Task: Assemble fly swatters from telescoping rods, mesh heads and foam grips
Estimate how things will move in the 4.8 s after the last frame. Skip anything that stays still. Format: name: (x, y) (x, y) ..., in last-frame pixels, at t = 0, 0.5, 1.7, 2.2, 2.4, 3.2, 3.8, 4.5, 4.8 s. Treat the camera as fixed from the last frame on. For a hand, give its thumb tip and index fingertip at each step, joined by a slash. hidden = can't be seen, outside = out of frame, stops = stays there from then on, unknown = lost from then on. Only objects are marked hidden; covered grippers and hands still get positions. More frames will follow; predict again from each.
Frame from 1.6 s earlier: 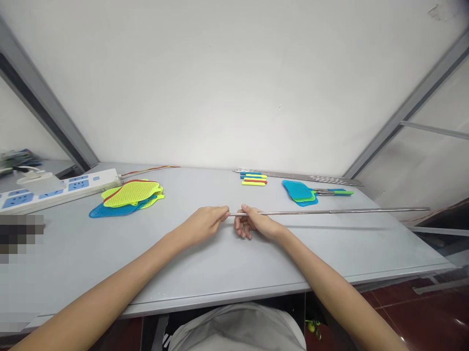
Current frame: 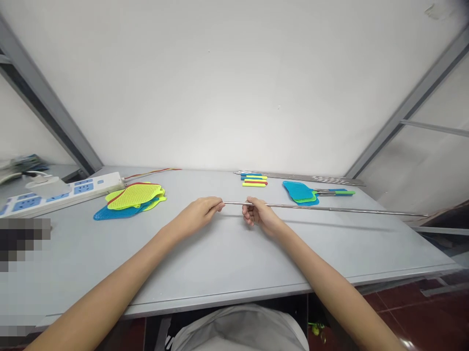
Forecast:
silver telescoping metal rod: (315, 208) (314, 200) (321, 208) (312, 210) (305, 206) (302, 191) (300, 192) (286, 205) (285, 204)
left hand: (223, 205)/(219, 215) (228, 208)/(220, 220) (228, 206)/(224, 217) (236, 214)/(235, 220) (236, 213)/(235, 221) (232, 208)/(228, 218) (228, 207)/(225, 216) (221, 221)/(229, 223) (228, 220)/(230, 224)
right hand: (249, 198)/(245, 213) (247, 200)/(245, 218) (248, 199)/(244, 218) (242, 202)/(242, 222) (242, 203)/(246, 220) (261, 188)/(266, 203) (280, 182)/(281, 194) (272, 195)/(277, 206) (270, 196)/(274, 208)

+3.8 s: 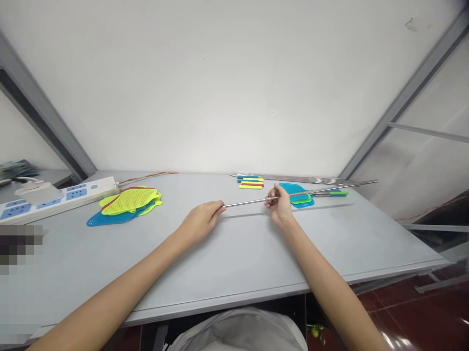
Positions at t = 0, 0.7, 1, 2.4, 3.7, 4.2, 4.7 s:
silver telescoping metal rod: (295, 194) (282, 207) (281, 206) (281, 205) (278, 206) (282, 203) (284, 203)
left hand: (225, 210)/(222, 219) (217, 224)/(226, 226) (225, 223)/(227, 227) (233, 225)/(226, 231) (231, 225)/(225, 236) stops
right hand: (275, 185)/(276, 196) (268, 197)/(273, 208) (267, 198)/(271, 210) (273, 196)/(278, 206) (270, 195)/(273, 208) (272, 195)/(274, 208) (274, 194)/(275, 208)

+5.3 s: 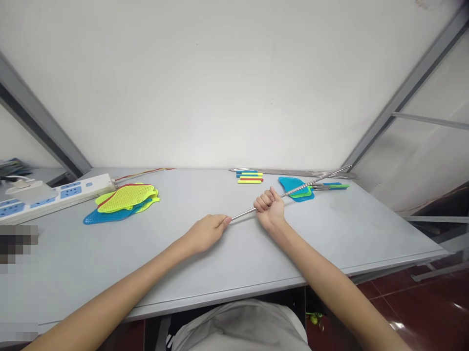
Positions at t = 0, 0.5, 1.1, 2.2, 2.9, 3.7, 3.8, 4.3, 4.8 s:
silver telescoping metal rod: (282, 197) (286, 193) (283, 195) (282, 196) (281, 196) (259, 203) (258, 204) (259, 204) (253, 206)
left hand: (231, 218)/(222, 233) (230, 218)/(223, 232) (229, 218)/(222, 232) (230, 219)/(223, 231) (229, 218)/(223, 231) (232, 214)/(229, 218) (237, 217)/(230, 221) (230, 208)/(214, 223) (231, 211)/(224, 219)
right hand: (271, 187)/(273, 202) (271, 185)/(274, 199) (269, 187)/(273, 200) (268, 188)/(273, 200) (268, 188)/(273, 200) (261, 190)/(262, 203) (255, 192)/(256, 204) stops

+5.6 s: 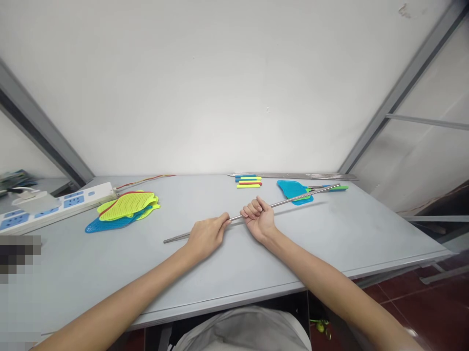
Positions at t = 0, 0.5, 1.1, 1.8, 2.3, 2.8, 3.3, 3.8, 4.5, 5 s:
silver telescoping metal rod: (254, 212) (253, 211) (256, 210) (262, 209) (263, 207) (263, 206) (265, 206) (266, 208) (260, 209) (261, 210)
left hand: (228, 222)/(227, 226) (230, 219)/(225, 226) (231, 217)/(222, 230) (228, 217)/(224, 228) (231, 216)/(222, 228) (232, 215)/(224, 224) (228, 216)/(211, 228) (227, 214)/(207, 227) (227, 215)/(210, 231) (229, 216)/(215, 233)

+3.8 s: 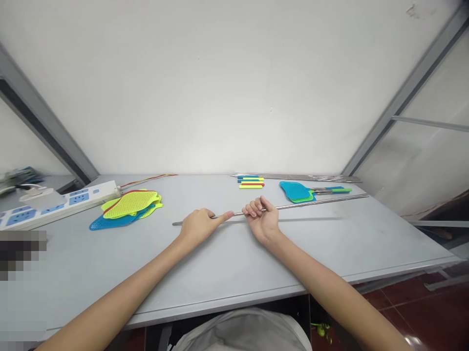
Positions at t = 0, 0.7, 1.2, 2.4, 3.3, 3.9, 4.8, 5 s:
left hand: (230, 215)/(209, 227) (229, 216)/(212, 231) (231, 216)/(217, 233) (233, 218)/(217, 231) (232, 217)/(215, 233) (231, 221)/(218, 238) (233, 220)/(222, 235) (233, 219)/(222, 234)

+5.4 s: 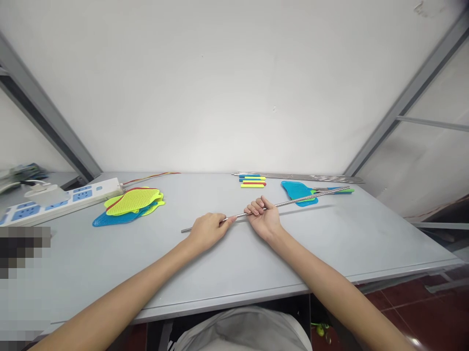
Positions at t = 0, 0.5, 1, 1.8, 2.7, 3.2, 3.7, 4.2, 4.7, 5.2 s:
left hand: (235, 217)/(224, 232) (235, 217)/(223, 233) (235, 218)/(222, 233) (234, 218)/(222, 233) (236, 219)/(221, 234) (236, 218)/(221, 235) (235, 219)/(226, 232) (233, 221)/(231, 229) (232, 223)/(230, 230) (235, 219)/(232, 225)

